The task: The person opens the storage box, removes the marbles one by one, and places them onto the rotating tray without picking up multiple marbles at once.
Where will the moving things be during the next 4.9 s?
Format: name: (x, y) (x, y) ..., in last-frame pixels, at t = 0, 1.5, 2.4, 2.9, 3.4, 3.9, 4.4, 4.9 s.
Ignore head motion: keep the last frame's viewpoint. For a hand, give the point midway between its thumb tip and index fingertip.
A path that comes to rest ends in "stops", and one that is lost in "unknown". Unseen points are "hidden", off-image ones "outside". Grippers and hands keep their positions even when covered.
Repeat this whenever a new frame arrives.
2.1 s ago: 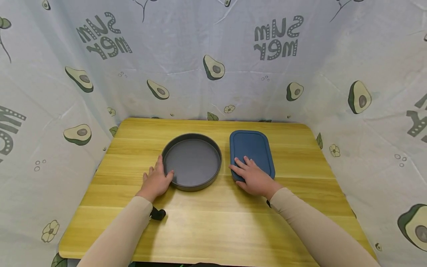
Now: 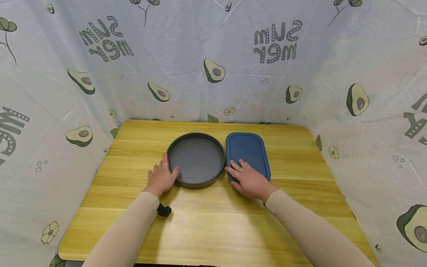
blue storage box lid: (248, 156) (249, 154) (256, 142) (261, 140) (266, 144) (273, 146) (274, 149) (278, 150)
right hand: (237, 177) (241, 167) (258, 154) (271, 154) (278, 156) (286, 157) (290, 157) (295, 155)

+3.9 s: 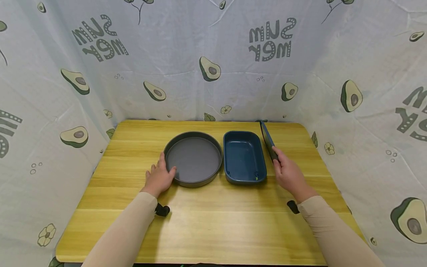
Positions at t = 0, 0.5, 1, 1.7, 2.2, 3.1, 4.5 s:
blue storage box lid: (269, 143) (271, 147) (274, 147) (280, 148) (282, 149) (287, 151) (289, 156)
right hand: (282, 154) (286, 154) (291, 152) (299, 151) (301, 153) (304, 163) (309, 169)

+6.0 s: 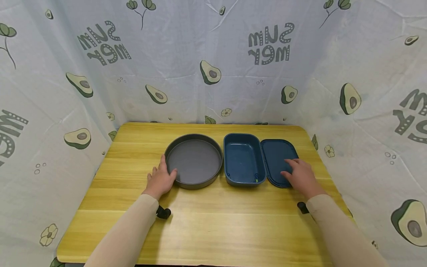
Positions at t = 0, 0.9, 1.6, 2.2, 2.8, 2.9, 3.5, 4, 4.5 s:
blue glass marble: (228, 174) (228, 174) (228, 174) (230, 173) (234, 166) (235, 165) (231, 157) (221, 155) (208, 152)
right hand: (292, 168) (248, 169) (239, 178) (241, 179) (241, 169) (241, 167) (238, 159) (228, 156) (214, 154)

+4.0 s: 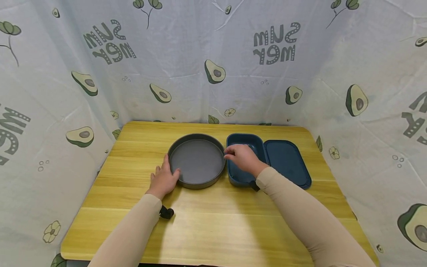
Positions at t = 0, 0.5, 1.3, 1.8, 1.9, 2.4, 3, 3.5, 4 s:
blue glass marble: (225, 155) (212, 152) (206, 152) (203, 152) (203, 152) (194, 171) stops
right hand: (232, 157) (218, 154) (212, 155) (210, 154) (209, 154) (219, 147) (244, 163) (246, 175) (245, 179)

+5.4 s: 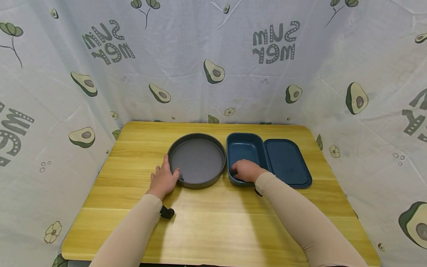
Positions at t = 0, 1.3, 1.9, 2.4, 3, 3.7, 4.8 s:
dark glass marble: hidden (237, 169) (236, 165) (233, 164) (230, 163) (229, 161) (228, 161)
right hand: (241, 178) (243, 173) (243, 169) (240, 168) (237, 166) (236, 165) (235, 164)

